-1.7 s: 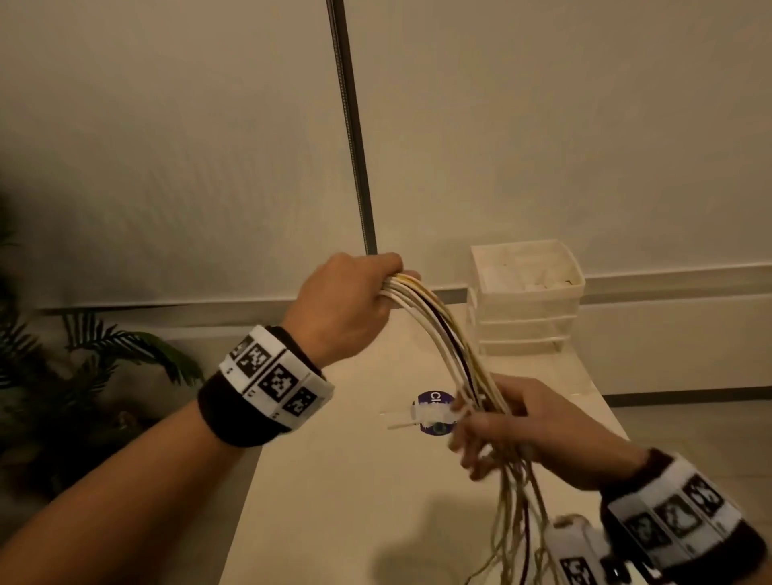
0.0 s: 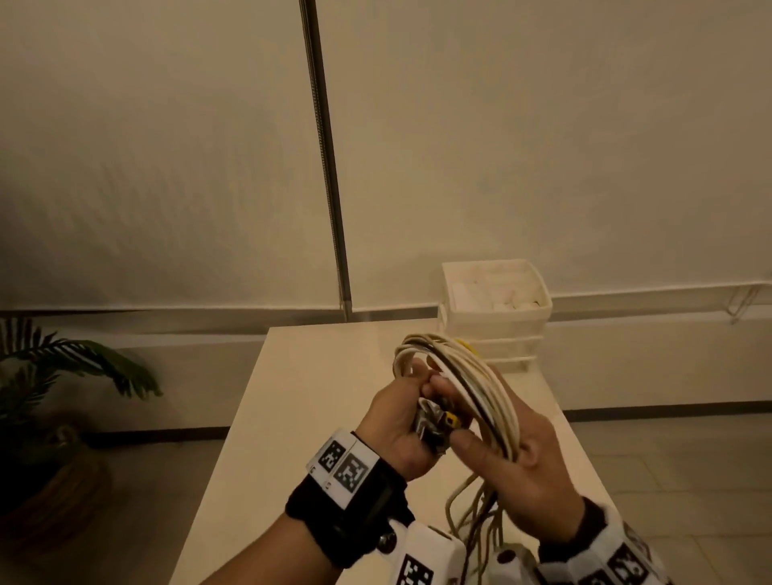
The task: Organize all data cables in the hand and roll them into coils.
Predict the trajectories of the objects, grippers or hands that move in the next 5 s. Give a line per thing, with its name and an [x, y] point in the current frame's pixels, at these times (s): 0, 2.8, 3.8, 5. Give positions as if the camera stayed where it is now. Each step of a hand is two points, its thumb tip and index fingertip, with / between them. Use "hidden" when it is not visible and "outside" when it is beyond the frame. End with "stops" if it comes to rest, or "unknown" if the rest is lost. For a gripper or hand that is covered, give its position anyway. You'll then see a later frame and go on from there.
bundle of white, yellow and black data cables: [464, 392] [488, 377] [447, 409] [469, 432]
left hand: [441, 364]/[457, 371] [460, 412]/[400, 341] [445, 428]/[444, 424] [448, 431]/[447, 410]
right hand: [454, 425]/[436, 375] [496, 365]/[490, 373] [509, 396]/[498, 378] [462, 415]/[461, 419]

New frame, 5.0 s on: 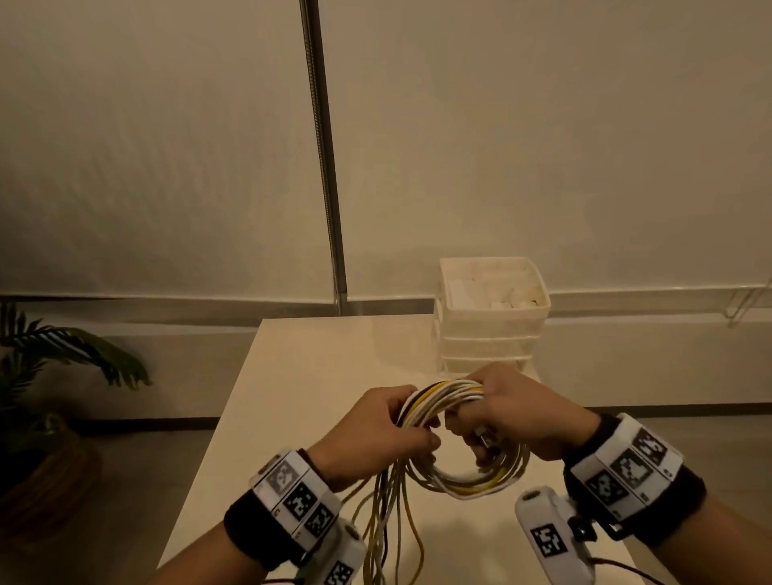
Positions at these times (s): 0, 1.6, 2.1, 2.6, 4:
bundle of white, yellow and black data cables: [461, 440] [459, 365] [484, 302] hidden hidden
left hand: [438, 439]/[438, 416] [453, 376]/[442, 338] [440, 399]/[417, 415] unknown
right hand: [454, 423]/[453, 427] [479, 339]/[466, 322] [511, 263]/[493, 256] unknown

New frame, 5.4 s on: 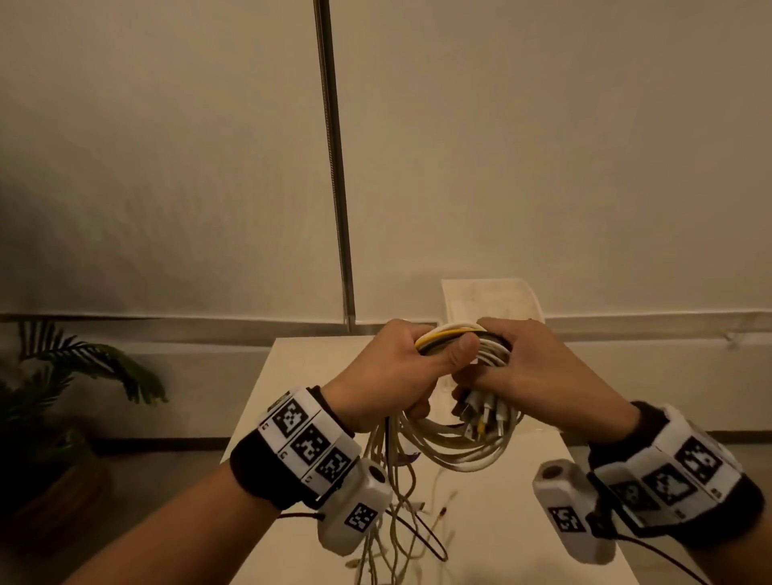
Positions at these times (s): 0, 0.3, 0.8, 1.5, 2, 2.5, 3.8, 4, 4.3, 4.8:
bundle of white, yellow and black data cables: [456, 400] [454, 386] [450, 352] [456, 365] [456, 375] [457, 381] [438, 323] [441, 324] [441, 319] [424, 300]
left hand: [474, 340]/[467, 361] [484, 321]/[470, 350] [443, 349]/[437, 326] [470, 383]/[457, 334] [461, 359]/[445, 377] [457, 382]/[454, 378] [436, 350]/[442, 334] [456, 336]/[452, 328] [459, 324]/[448, 313] [432, 297]/[413, 285]
right hand: [451, 368]/[449, 349] [455, 350]/[437, 319] [471, 313]/[479, 289] [474, 328]/[487, 309] [471, 338]/[484, 321] [452, 359]/[455, 347] [460, 292]/[466, 292] [464, 295]/[474, 299] [462, 303]/[467, 317] [454, 319]/[460, 274]

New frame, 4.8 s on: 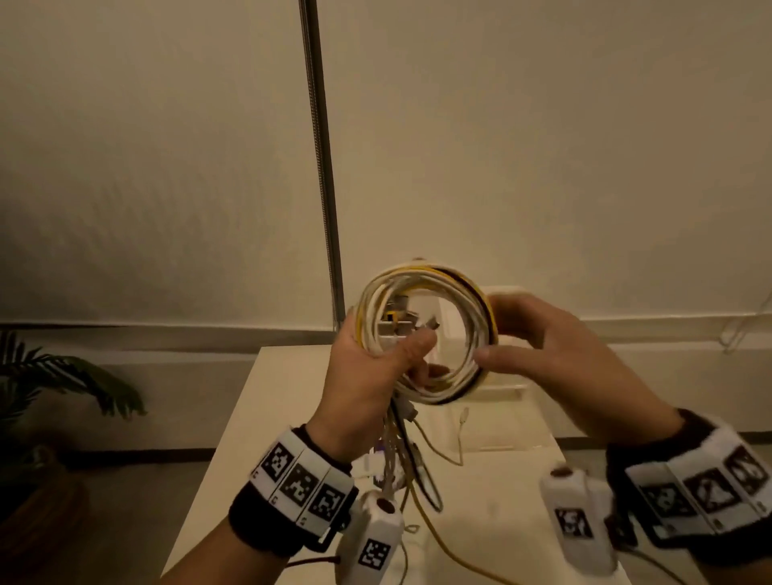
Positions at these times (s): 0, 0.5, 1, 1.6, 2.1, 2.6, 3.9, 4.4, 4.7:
bundle of white, yellow and black data cables: [426, 334] [443, 393] [442, 427] [428, 420] [442, 419] [446, 384] [485, 331] [461, 348] [455, 355]
left hand: [436, 333]/[412, 312] [442, 397]/[434, 317] [433, 424]/[442, 349] [418, 404]/[427, 387] [439, 393]/[439, 338] [427, 374]/[434, 360] [359, 345]/[389, 330] [460, 378]/[440, 274] [442, 356]/[438, 355]
right hand: [463, 362]/[467, 301] [445, 400]/[406, 295] [430, 417]/[411, 355] [424, 412]/[418, 356] [423, 403]/[386, 315] [435, 355]/[424, 331] [493, 306]/[494, 299] [465, 320]/[463, 310] [466, 330]/[465, 323]

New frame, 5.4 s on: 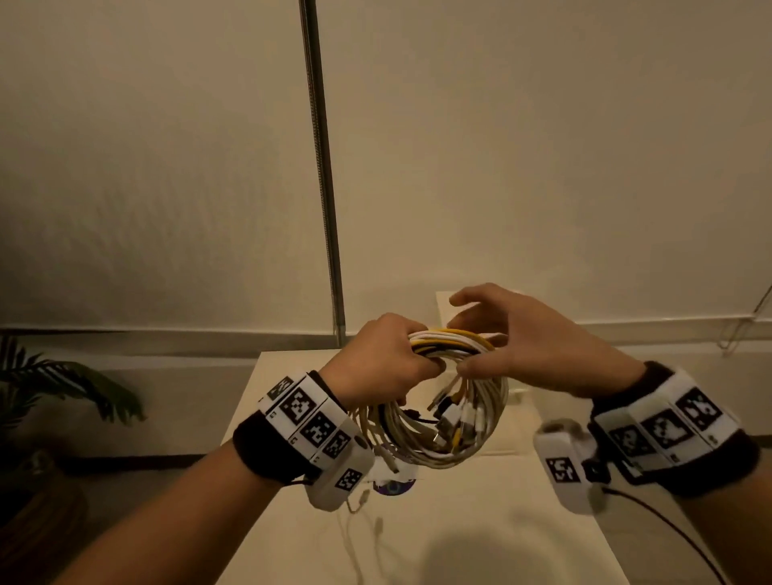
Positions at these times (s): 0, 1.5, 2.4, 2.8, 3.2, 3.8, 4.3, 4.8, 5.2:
bundle of white, yellow and black data cables: [437, 398] [451, 393] [449, 373] [445, 390] [443, 370] [447, 354] [445, 362] [428, 375] [431, 383]
left hand: [443, 361]/[439, 363] [447, 358]/[449, 341] [432, 334]/[426, 339] [451, 340]/[447, 349] [386, 305]/[435, 354] [382, 350]/[413, 327] [439, 370]/[415, 309] [422, 377]/[428, 293] [427, 386]/[449, 289]
right hand: [453, 372]/[446, 306] [446, 362]/[442, 330] [458, 367]/[454, 346] [447, 375]/[445, 353] [453, 345]/[451, 338] [463, 327]/[461, 321] [459, 352]/[458, 339] [433, 371]/[436, 347] [438, 374]/[431, 339]

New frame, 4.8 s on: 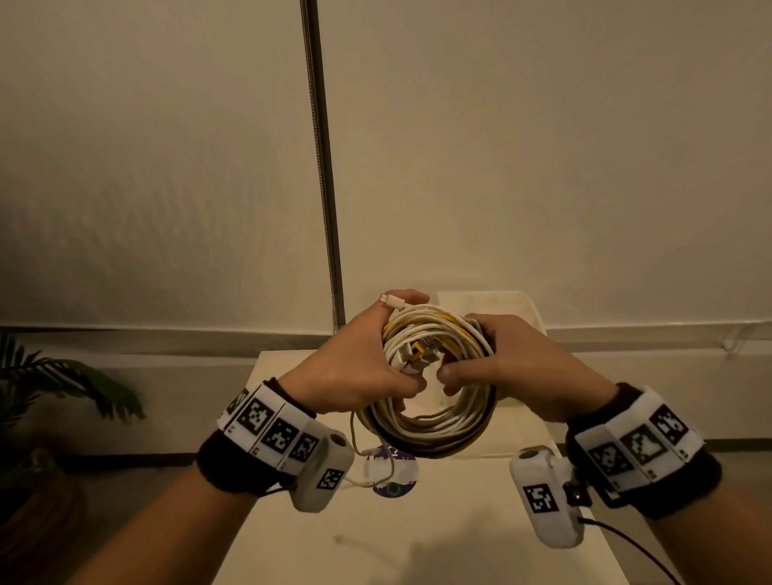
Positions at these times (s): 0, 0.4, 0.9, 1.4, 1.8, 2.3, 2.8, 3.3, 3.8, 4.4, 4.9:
bundle of white, yellow and black data cables: [429, 381] [433, 389] [432, 397] [429, 421] [426, 421] [435, 401] [437, 384] [428, 393] [438, 369] [425, 344] [407, 328]
left hand: [423, 383]/[431, 296] [428, 392]/[451, 292] [425, 404]/[453, 276] [424, 420]/[453, 293] [426, 425]/[450, 294] [430, 394]/[429, 309] [421, 357]/[417, 344] [437, 364]/[433, 331] [418, 348]/[413, 342] [403, 325]/[390, 301] [384, 309]/[362, 318]
right hand: [435, 377]/[438, 352] [440, 380]/[433, 344] [416, 408]/[405, 367] [415, 422]/[409, 395] [420, 425]/[424, 392] [443, 394]/[450, 393] [461, 388]/[440, 368] [439, 391]/[432, 370] [449, 364]/[448, 358] [534, 363]/[471, 370] [479, 392]/[463, 351]

